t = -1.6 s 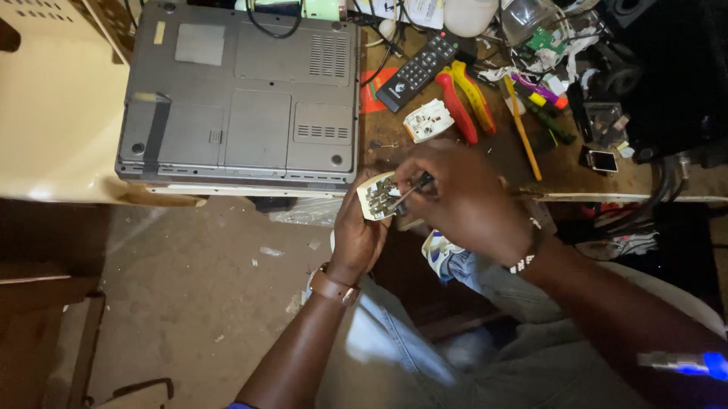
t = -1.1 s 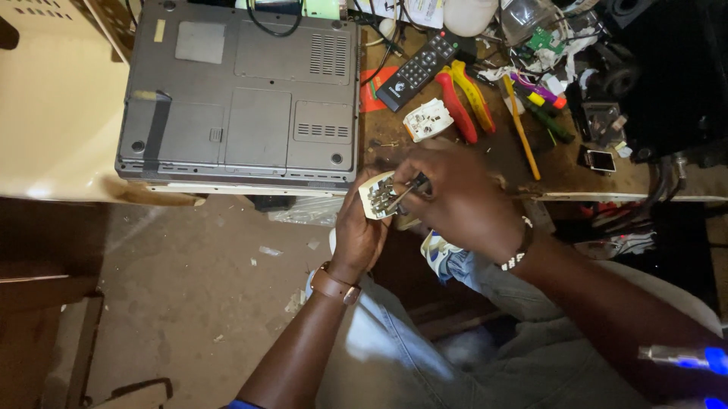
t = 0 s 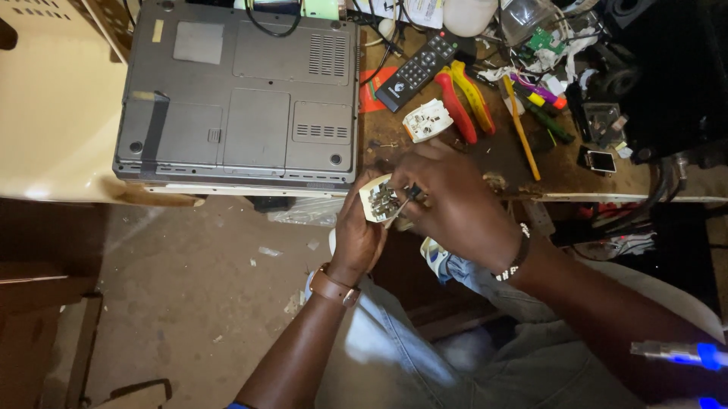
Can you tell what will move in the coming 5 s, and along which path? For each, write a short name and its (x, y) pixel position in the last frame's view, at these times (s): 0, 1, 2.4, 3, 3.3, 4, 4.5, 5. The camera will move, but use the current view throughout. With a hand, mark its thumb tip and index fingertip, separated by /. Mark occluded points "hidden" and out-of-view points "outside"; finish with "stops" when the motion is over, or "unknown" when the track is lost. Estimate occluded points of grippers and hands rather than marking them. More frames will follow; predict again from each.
right hand: (398, 204)/(399, 191) (403, 192)/(401, 188) (397, 192)/(394, 180) stops

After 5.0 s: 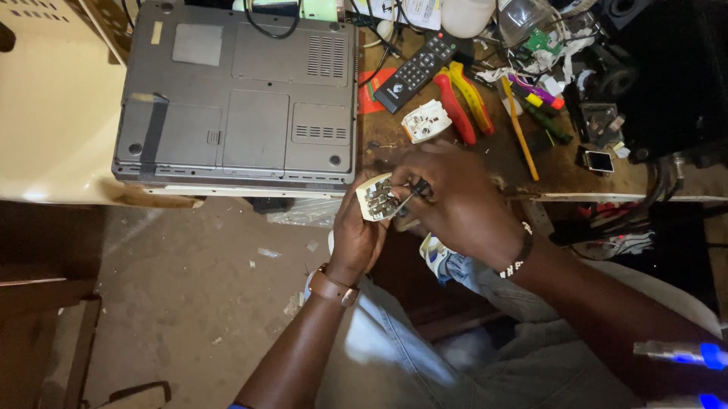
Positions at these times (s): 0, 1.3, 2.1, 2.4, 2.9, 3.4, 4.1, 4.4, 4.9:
right hand: (394, 190)/(396, 187) (390, 193)/(388, 186) (390, 196)/(389, 181) (387, 190)/(390, 186) (394, 190)/(394, 180) (382, 189)/(387, 184) (386, 193)/(391, 187) (390, 188)/(394, 183) (380, 194)/(380, 180)

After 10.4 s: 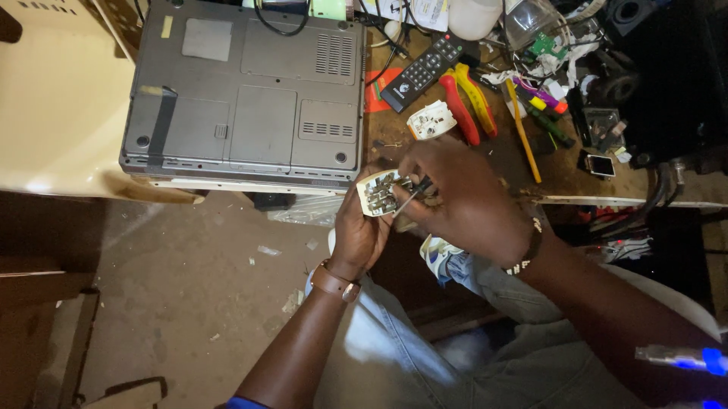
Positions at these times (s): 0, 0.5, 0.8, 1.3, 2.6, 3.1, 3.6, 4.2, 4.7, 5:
cream plug adapter body with metal contacts: (383, 193) (380, 194) (380, 192) (377, 188) (330, 168) (376, 185) (398, 160) (407, 128) (431, 116) (467, 121)
black-handled screwdriver: (419, 190) (412, 199) (417, 194) (449, 157) (450, 124) (411, 177) (412, 157) (409, 145) hidden hidden
long thin metal screw: hidden hidden hidden (412, 150) (395, 146) stops
left hand: (370, 182)/(385, 176) (370, 178)/(385, 174) (364, 177)/(379, 167) (355, 177)/(391, 170) (315, 166)/(342, 149) (356, 177)/(372, 156) (353, 169)/(375, 164) (369, 133)/(381, 130) (377, 147)/(399, 133) (387, 157)/(411, 137)
right hand: (397, 196)/(400, 175) (398, 191)/(396, 184) (409, 196)/(406, 186) (413, 163)/(429, 155) (419, 125)/(427, 114) (389, 223)/(368, 163) (395, 191)/(397, 133) (415, 163)/(393, 128) (423, 143)/(423, 99) (466, 152)/(458, 111)

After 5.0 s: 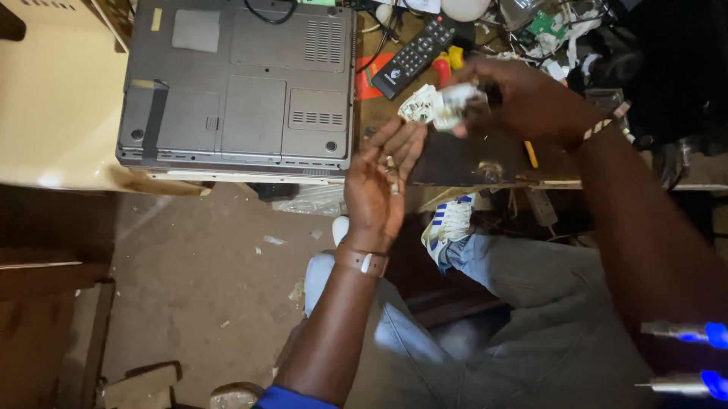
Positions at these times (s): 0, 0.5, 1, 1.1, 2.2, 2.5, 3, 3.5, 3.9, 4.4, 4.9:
cream plug adapter body with metal contacts: (458, 106) (468, 126) (472, 131) (474, 134) (482, 140) (476, 132) (403, 184) (405, 186) (404, 192) (390, 195) (390, 197)
black-handled screwdriver: hidden hidden hidden hidden (515, 107) (514, 106) (453, 129) (510, 124) (510, 127) stops
small fuse with brass clip: (392, 175) hidden hidden hidden (289, 106) stops
left hand: (376, 145)/(401, 124) (308, 103)/(317, 87) (334, 95)/(321, 67) (311, 100)/(279, 62) (400, 199)/(404, 181) (397, 195)/(398, 169) (395, 194)/(400, 161) (398, 197)/(406, 160) (411, 206)/(399, 178) (408, 209)/(388, 175) (407, 208)/(394, 181)
right hand: (457, 137)/(450, 96) (473, 151)/(458, 118) (482, 158)/(470, 122) (481, 163)/(471, 125) (510, 136)/(491, 105) (487, 128)/(488, 124) (419, 153)/(407, 146) (521, 134)/(508, 126) (462, 117)/(469, 109) (404, 133)/(390, 119) (415, 135)/(393, 116)

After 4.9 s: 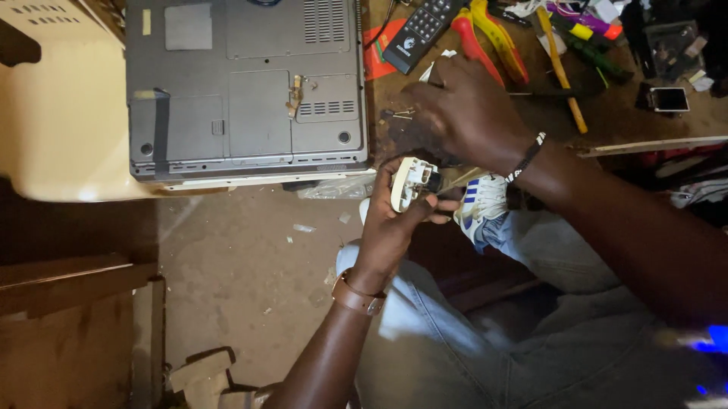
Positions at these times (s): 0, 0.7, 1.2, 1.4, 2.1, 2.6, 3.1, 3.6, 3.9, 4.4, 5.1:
cream plug adapter body with metal contacts: (414, 184) (415, 186) (405, 197) (405, 203) (420, 187) (416, 183) (421, 209) (423, 214) (424, 217) (420, 214) (410, 207)
long thin metal screw: (405, 111) (418, 115) (428, 125) (422, 143) (435, 146) (446, 148) (459, 159) (444, 189) (441, 184) (438, 183) hidden
left hand: (434, 195)/(417, 166) (438, 197)/(415, 168) (442, 196)/(412, 184) (433, 189)/(416, 157) (416, 216)/(413, 137) (413, 217)/(413, 146) (437, 187)/(442, 179) (436, 192)/(446, 187) (438, 193)/(445, 188) (437, 193)/(444, 186) (431, 187)/(436, 189)
right hand: (437, 109)/(410, 92) (427, 119)/(428, 107) (438, 124)/(423, 116) (421, 146)/(414, 142) (436, 158)/(408, 143) (450, 152)/(436, 145) (470, 174)/(460, 163) (446, 201)/(433, 193) (445, 198)/(429, 186) (449, 189)/(428, 183) (447, 197)/(434, 193)

